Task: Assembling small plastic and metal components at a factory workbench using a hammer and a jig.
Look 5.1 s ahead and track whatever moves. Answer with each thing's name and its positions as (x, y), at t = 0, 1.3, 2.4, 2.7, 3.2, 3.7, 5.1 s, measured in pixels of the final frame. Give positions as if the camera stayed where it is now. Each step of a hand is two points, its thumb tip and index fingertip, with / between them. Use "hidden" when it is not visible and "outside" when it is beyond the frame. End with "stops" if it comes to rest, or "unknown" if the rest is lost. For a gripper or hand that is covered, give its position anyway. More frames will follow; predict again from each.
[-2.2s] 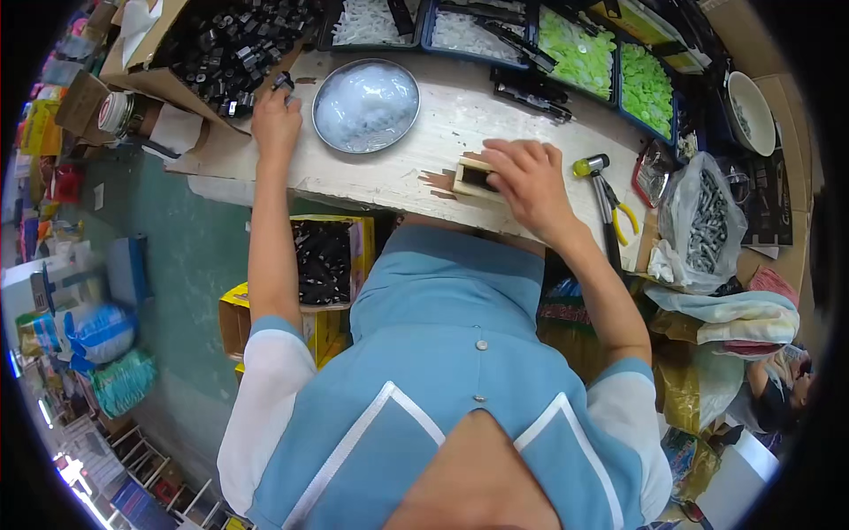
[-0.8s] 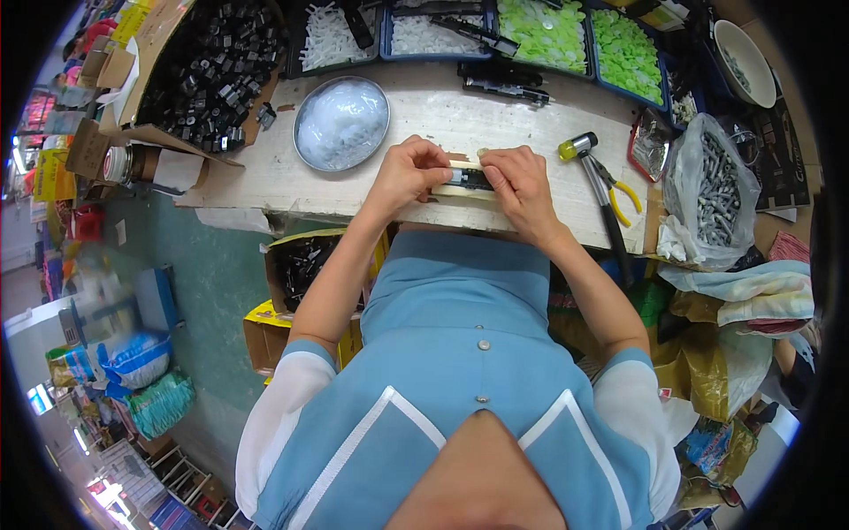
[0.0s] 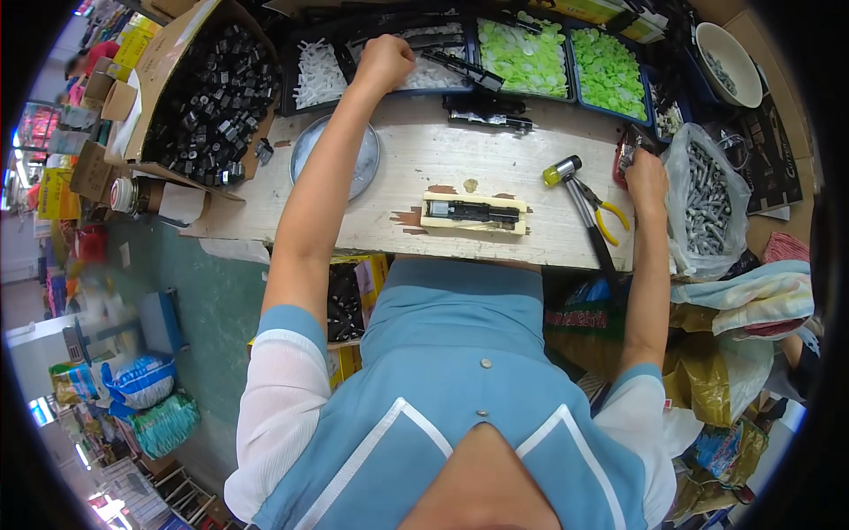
small white plastic part: hidden (479, 194) (465, 197) (463, 196) (459, 209) hidden (453, 214)
thin metal spring: hidden (490, 183) (472, 195) (469, 196) hidden hidden hidden
long black plastic shell with metal insert: (463, 69) (463, 69) (463, 69) (463, 69) (463, 69) (463, 69) (487, 46)
left hand: (414, 65)/(406, 57) (478, 197)/(483, 187) (463, 203)/(467, 187) (461, 204)/(467, 187) (443, 203)/(446, 191) (456, 207)/(450, 196) (482, 43)/(481, 33)
right hand: (638, 165)/(637, 161) (506, 177)/(495, 169) (481, 196)/(477, 191) (473, 200)/(474, 194) (471, 207)/(469, 206) (526, 175)/(528, 169) (640, 161)/(638, 155)

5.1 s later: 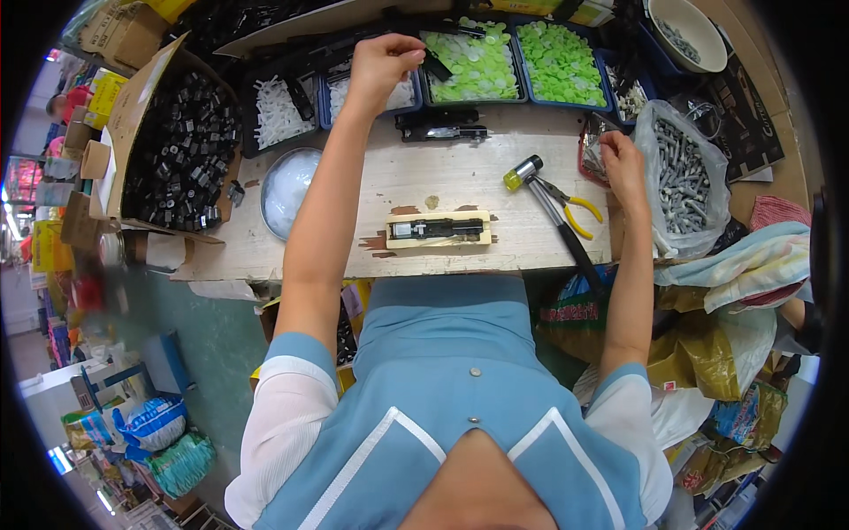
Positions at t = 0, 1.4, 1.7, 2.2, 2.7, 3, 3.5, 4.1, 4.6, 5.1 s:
small pale green plastic part: (423, 50) (427, 205) (432, 210) (424, 224) (425, 208) (431, 224) hidden hidden hidden hidden
left hand: (425, 57)/(423, 47) (422, 210)/(424, 202) (427, 213)/(430, 206) (419, 227)/(425, 216) (414, 205)/(422, 206) (407, 218)/(405, 205) (429, 237)/(429, 217) (492, 176)/(484, 160) (542, 83)/(545, 83) (526, 81)/(526, 73)
right hand: (606, 147)/(604, 141) (435, 201)/(436, 199) (438, 208)/(438, 204) (431, 218)/(428, 214) (435, 219)/(434, 208) (446, 226)/(445, 221) (448, 233)/(441, 228) (590, 166)/(588, 159) (599, 158)/(597, 150) (611, 154)/(603, 143)

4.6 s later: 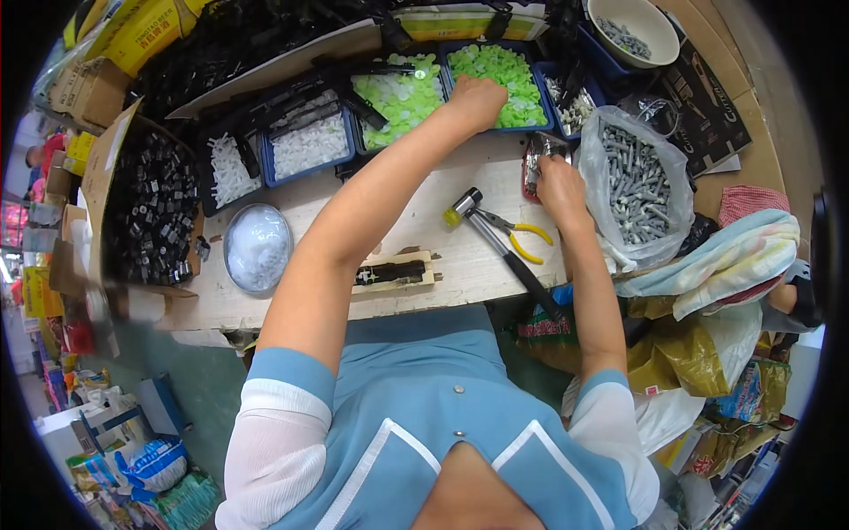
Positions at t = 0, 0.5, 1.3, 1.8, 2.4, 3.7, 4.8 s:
small bright green plastic part: hidden (460, 119) (369, 256) (370, 246) (365, 255) (381, 267) (375, 271)
thin metal spring: hidden (549, 158) (372, 248) (370, 245) (370, 258) hidden hidden
left hand: (481, 108)/(485, 107) (453, 115)/(455, 106) (357, 262)/(361, 247) (361, 249)/(365, 240) (359, 263)/(358, 257) (380, 277)/(377, 274) (340, 237)/(335, 227)
right hand: (548, 176)/(546, 169) (559, 171)/(550, 162) (382, 241)/(378, 236) (373, 240)/(370, 242) (378, 260)/(375, 254) (397, 270)/(393, 270) (631, 191)/(633, 177)

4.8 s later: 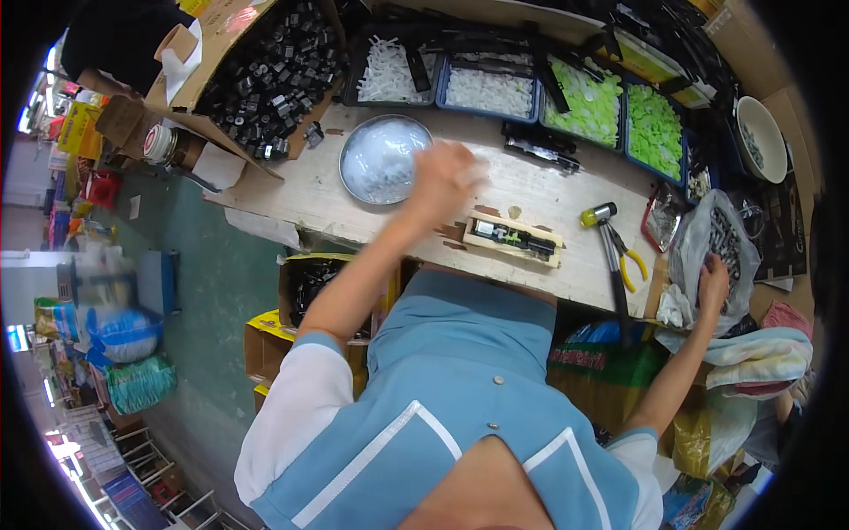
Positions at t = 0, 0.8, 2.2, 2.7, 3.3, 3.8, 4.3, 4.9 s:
white plastic pin: hidden (362, 64) (393, 61) (397, 52) (371, 31) (383, 72) (400, 176) (406, 171)
small gray metal cylinder: hidden hidden hidden hidden (718, 254) (720, 246) (642, 209) (611, 208)
left hand: (482, 186)/(482, 174) (368, 59)/(366, 61) (389, 63)/(389, 54) (396, 57)/(396, 53) (370, 30)/(372, 32) (377, 81)/(380, 76) (401, 186)/(401, 182) (406, 178)/(406, 171)
right hand: (705, 268)/(711, 257) (709, 249)/(713, 246) (702, 259)/(704, 254) (703, 263)/(708, 262) (716, 255)/(723, 251) (719, 247)/(722, 243) (639, 218)/(643, 205) (607, 222)/(613, 206)

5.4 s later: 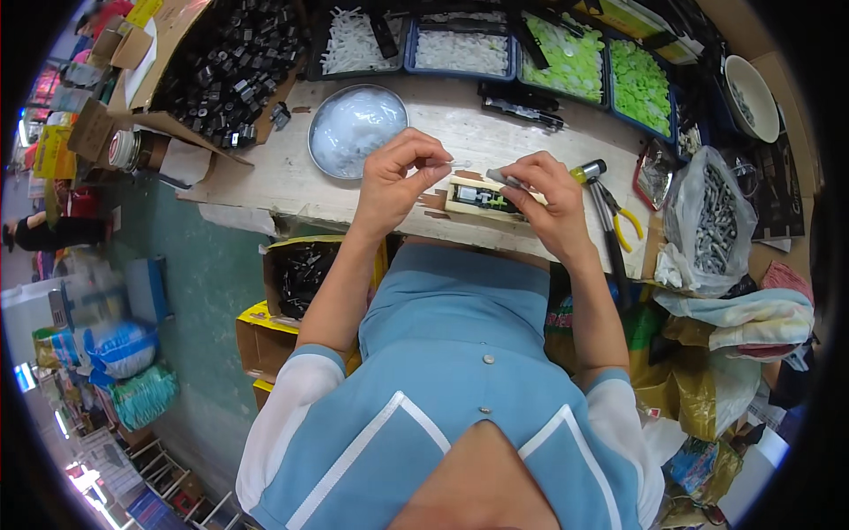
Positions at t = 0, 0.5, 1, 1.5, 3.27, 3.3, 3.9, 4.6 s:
white plastic pin: (452, 163) (478, 176) (504, 188) (508, 198) hidden hidden hidden hidden
small gray metal cylinder: (503, 178) (501, 179) (525, 191) (528, 204) (525, 218) (525, 218) hidden hidden
long black plastic cover: hidden hidden hidden hidden outside (637, 3) (539, 213) (476, 190)
left hand: (447, 170)/(447, 161) (465, 182)/(472, 172) (486, 198)/(495, 179) (495, 210)/(501, 191) (492, 216)/(496, 213) (492, 216)/(495, 213) (514, 236)/(524, 198) (457, 205)/(463, 164)
right hand: (510, 192)/(508, 176) (514, 193)/(508, 177) (536, 204)/(533, 184) (541, 214)/(543, 200) outside (633, 2)/outside (539, 236)/(549, 201) (475, 208)/(474, 184)

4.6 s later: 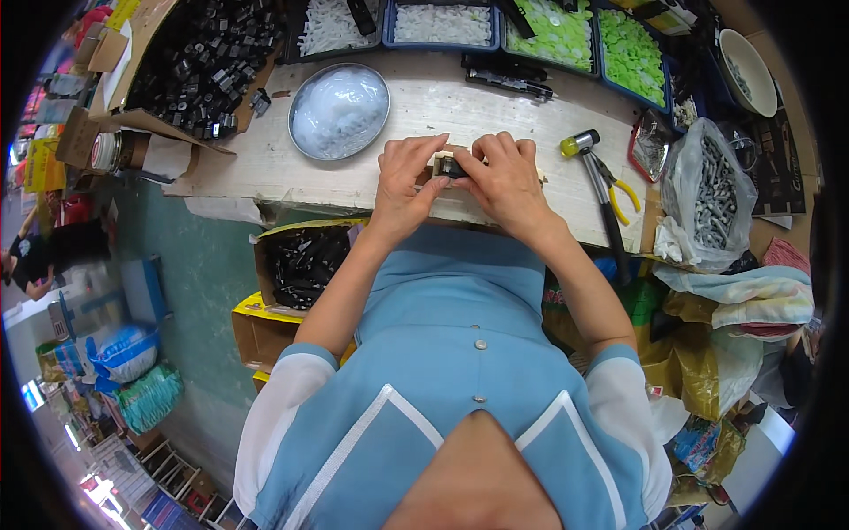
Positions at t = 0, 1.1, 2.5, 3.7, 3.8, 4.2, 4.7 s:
yellow-faced hammer with black handle: (602, 199) (569, 212) (568, 206) (524, 176) (522, 177) (611, 199) (586, 166)
long black plastic housing base: (464, 168) (464, 168) (464, 168) (464, 168) (464, 168) (504, 176) (515, 95)
long black plastic cover: (464, 166) (482, 168) (482, 168) (482, 168) (482, 168) (505, 167) (522, 90)
left hand: (443, 180)/(448, 138) (442, 176)/(489, 175) (447, 175)/(484, 160) (484, 217)/(499, 196) (484, 214)/(499, 195) (479, 172)/(494, 157) (480, 97)/(477, 97)
right hand: (463, 183)/(461, 159) (560, 207)/(560, 184) (549, 204)/(554, 192) (489, 151)/(491, 147) (489, 159)/(491, 152) (601, 182)/(601, 167) (537, 33)/(547, 14)

